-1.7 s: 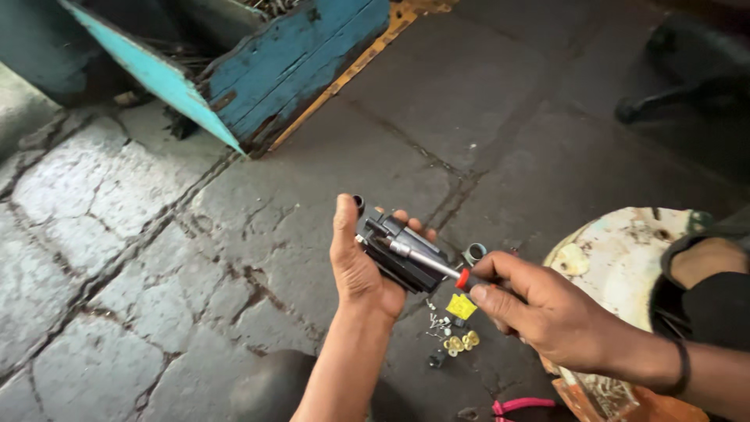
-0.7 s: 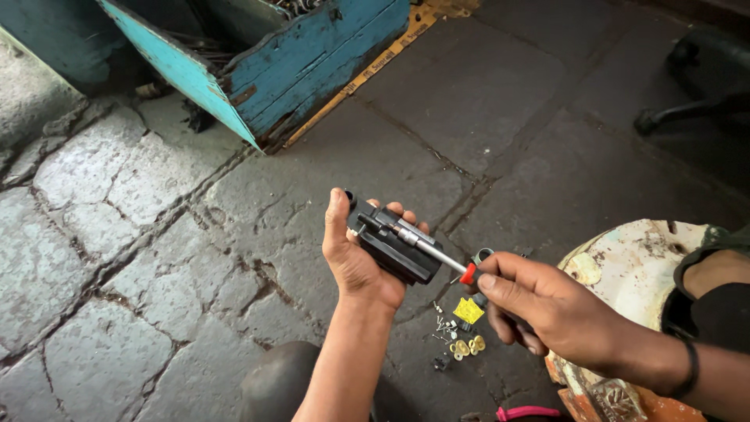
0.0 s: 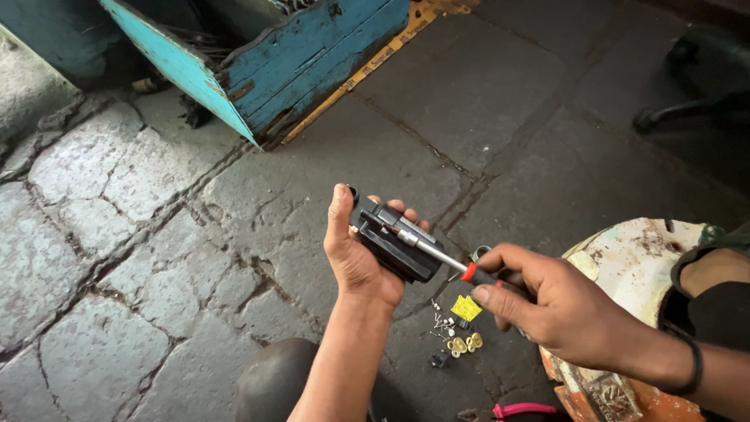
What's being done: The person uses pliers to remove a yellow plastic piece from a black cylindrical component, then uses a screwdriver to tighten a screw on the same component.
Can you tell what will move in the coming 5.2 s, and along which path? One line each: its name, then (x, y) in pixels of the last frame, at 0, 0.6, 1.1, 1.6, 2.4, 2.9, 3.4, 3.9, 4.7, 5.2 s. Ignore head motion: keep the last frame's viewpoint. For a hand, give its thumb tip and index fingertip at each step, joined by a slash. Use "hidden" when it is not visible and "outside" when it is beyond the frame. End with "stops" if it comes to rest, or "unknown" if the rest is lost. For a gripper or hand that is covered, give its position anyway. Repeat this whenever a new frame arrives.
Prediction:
red and black socket screwdriver: (473, 274) (476, 271) (477, 271) (476, 269) (475, 269) (474, 283) (473, 285) (467, 260) (470, 252) (473, 264)
left hand: (337, 189)/(373, 202) (340, 190)/(375, 205) (339, 191)/(375, 207) (339, 192)/(374, 206) (338, 192)/(373, 206) (362, 196)/(379, 204) (384, 213)/(389, 214) (370, 205)/(381, 209) (378, 210)/(390, 216) (371, 204)/(392, 211)
right hand: (474, 293)/(471, 283) (480, 300)/(476, 280) (476, 298)/(476, 278) (479, 292)/(477, 277) (475, 291)/(474, 272) (488, 267)/(467, 304) (469, 283)/(473, 300) (467, 278)/(471, 266) (484, 268)/(476, 243) (494, 246)/(467, 276)

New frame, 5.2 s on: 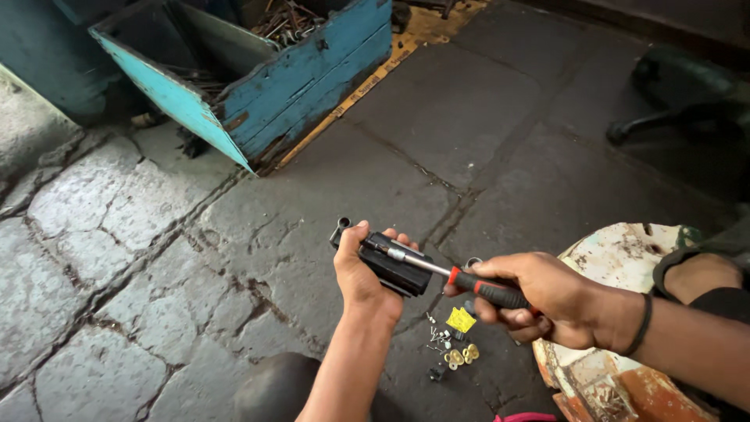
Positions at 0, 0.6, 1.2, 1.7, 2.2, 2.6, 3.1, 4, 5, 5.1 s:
black cylindrical component: (383, 258) (386, 263) (381, 263) (385, 264) (384, 264) (388, 264) (390, 264) (395, 266) stops
red and black socket screwdriver: (459, 278) (466, 265) (460, 273) (468, 289) (467, 266) (471, 287) (468, 291) (473, 290) (478, 294) (478, 297)
left hand: (361, 225)/(381, 231) (361, 230)/(382, 235) (359, 229)/(376, 234) (363, 228)/(381, 235) (363, 231)/(371, 232) (369, 228)/(380, 231) (374, 226)/(384, 233) (380, 228)/(387, 235) stops
right hand: (478, 259)/(454, 289) (480, 278)/(465, 248) (471, 291)/(451, 265) (482, 268)/(464, 312) (471, 285)/(462, 269) (483, 273)/(473, 309) (474, 304)/(478, 307) (465, 302)/(473, 302) stops

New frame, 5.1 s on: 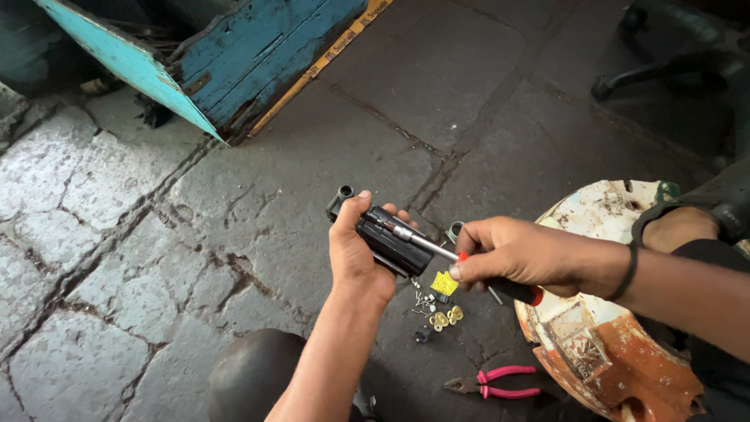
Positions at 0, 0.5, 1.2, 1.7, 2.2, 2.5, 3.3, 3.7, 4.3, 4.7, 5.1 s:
black cylindrical component: (382, 236) (378, 235) (381, 231) (380, 238) (391, 234) (380, 223) (359, 200) (367, 198) (375, 200) stops
red and black socket screwdriver: (464, 261) (462, 257) (465, 256) (460, 253) (484, 253) (466, 242) (445, 205) (452, 215) (464, 206) (467, 205) (462, 218)
left hand: (365, 194)/(376, 201) (363, 196)/(372, 202) (364, 193)/(376, 199) (366, 198)/(371, 203) (374, 194)/(376, 198) (359, 182)/(370, 187) (331, 159)/(351, 170) (342, 162)/(355, 168) (348, 164)/(357, 169) (354, 161)/(362, 166) (354, 161)/(363, 168)
right hand: (452, 268)/(459, 270) (453, 256)/(460, 273) (455, 261)/(449, 262) (460, 257)/(449, 254) (521, 255)/(496, 248) (501, 238)/(487, 261) (492, 195)/(467, 211) (491, 236)/(481, 211) (521, 212)/(500, 201) (521, 217)/(503, 208) (514, 210)/(490, 222)

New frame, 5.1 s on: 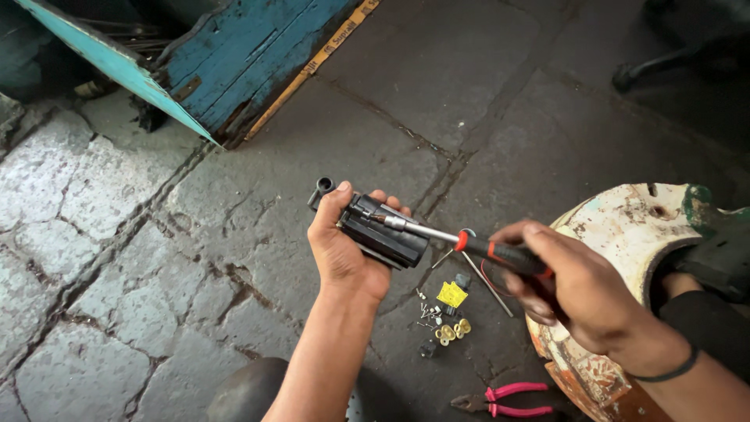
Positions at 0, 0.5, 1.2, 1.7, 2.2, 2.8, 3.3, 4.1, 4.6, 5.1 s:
black cylindrical component: (371, 226) (373, 227) (380, 220) (392, 221) (386, 220) (379, 221) (378, 221) (379, 222) (412, 242) (439, 272)
red and black socket screwdriver: (466, 243) (465, 243) (472, 249) (487, 243) (484, 238) (477, 237) (476, 238) (475, 244) (513, 264) (492, 273)
left hand: (344, 187)/(356, 190) (346, 186)/(370, 193) (358, 178)/(379, 187) (367, 177)/(386, 186) (361, 177)/(384, 187) (353, 179)/(375, 189) (352, 179)/(374, 189) (354, 182)/(372, 188) (397, 199)/(409, 209) (440, 238)/(439, 238)
right hand: (525, 236)/(498, 246) (519, 239)/(491, 246) (513, 267)/(497, 251) (540, 254)/(516, 245) (535, 251)/(518, 242) (523, 262)/(514, 238) (517, 267)/(512, 240) (504, 272)/(493, 243) (486, 283)/(485, 280) (459, 279)/(470, 277)

